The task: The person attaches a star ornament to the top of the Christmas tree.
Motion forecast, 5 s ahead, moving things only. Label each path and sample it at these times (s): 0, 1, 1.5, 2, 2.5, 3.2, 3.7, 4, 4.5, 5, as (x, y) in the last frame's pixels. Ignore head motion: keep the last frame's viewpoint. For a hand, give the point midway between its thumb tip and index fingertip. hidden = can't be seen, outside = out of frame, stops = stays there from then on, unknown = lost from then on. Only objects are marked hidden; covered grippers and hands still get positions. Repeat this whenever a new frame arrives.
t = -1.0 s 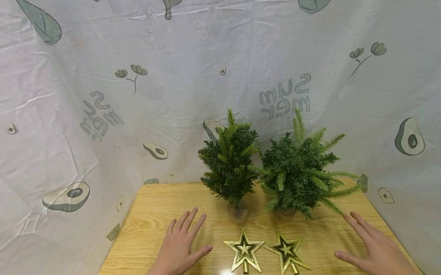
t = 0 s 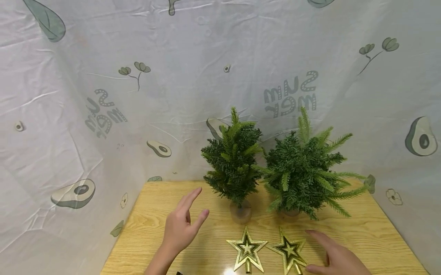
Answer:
gold star tree topper: (247, 248) (247, 248) (247, 248) (246, 249) (247, 252) (249, 256) (247, 258) (244, 260) (244, 256) (245, 254)
left hand: (209, 198) (200, 163) (208, 153) (212, 149) stops
right hand: (310, 246) (271, 250) (261, 250) (259, 251) (257, 255) (258, 258) (259, 255) (259, 251) (260, 247) (263, 245)

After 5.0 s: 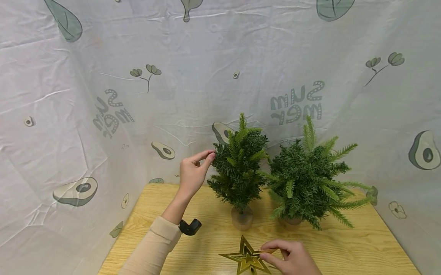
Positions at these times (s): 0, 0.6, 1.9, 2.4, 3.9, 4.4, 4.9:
gold star tree topper: (248, 259) (252, 248) (262, 202) (261, 174) (255, 107) (252, 94) (249, 85)
right hand: (265, 251) (272, 240) (287, 195) (287, 167) (278, 101) (275, 88) (274, 78)

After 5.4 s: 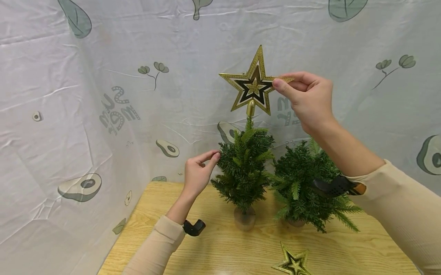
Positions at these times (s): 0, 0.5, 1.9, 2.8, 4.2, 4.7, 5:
gold star tree topper: (254, 87) (250, 97) stops
left hand: (224, 153) (223, 153) (219, 149) (236, 180) (284, 231) (294, 248) (296, 261)
right hand: (279, 80) (274, 90) (289, 83) (327, 102) (352, 158) (352, 165) (352, 167)

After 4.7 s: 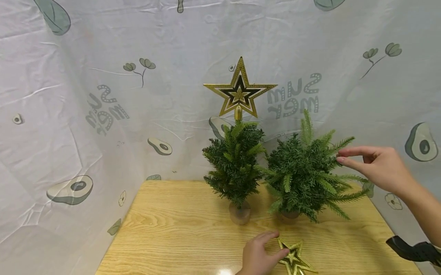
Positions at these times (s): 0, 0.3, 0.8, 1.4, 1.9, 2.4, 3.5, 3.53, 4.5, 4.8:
gold star tree topper: (291, 257) (291, 257) (291, 256) (293, 258) (291, 259) (291, 259) (310, 263) (312, 263) (320, 240) (323, 231)
left hand: (288, 240) (291, 253) (291, 256) (291, 260) (292, 260) (287, 251) (297, 250) (297, 249) (302, 228) (302, 221)

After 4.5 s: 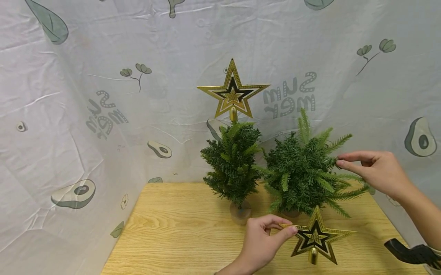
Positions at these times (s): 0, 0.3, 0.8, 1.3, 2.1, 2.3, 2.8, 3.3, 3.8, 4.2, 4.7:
gold star tree topper: (315, 238) (316, 230) (321, 217) (328, 194) (321, 157) (319, 152) (319, 139) (320, 132) (322, 124) (323, 118) (322, 114)
left hand: (300, 227) (299, 220) (303, 206) (308, 186) (302, 153) (300, 147) (301, 134) (303, 126) (306, 119) (308, 112) (307, 108)

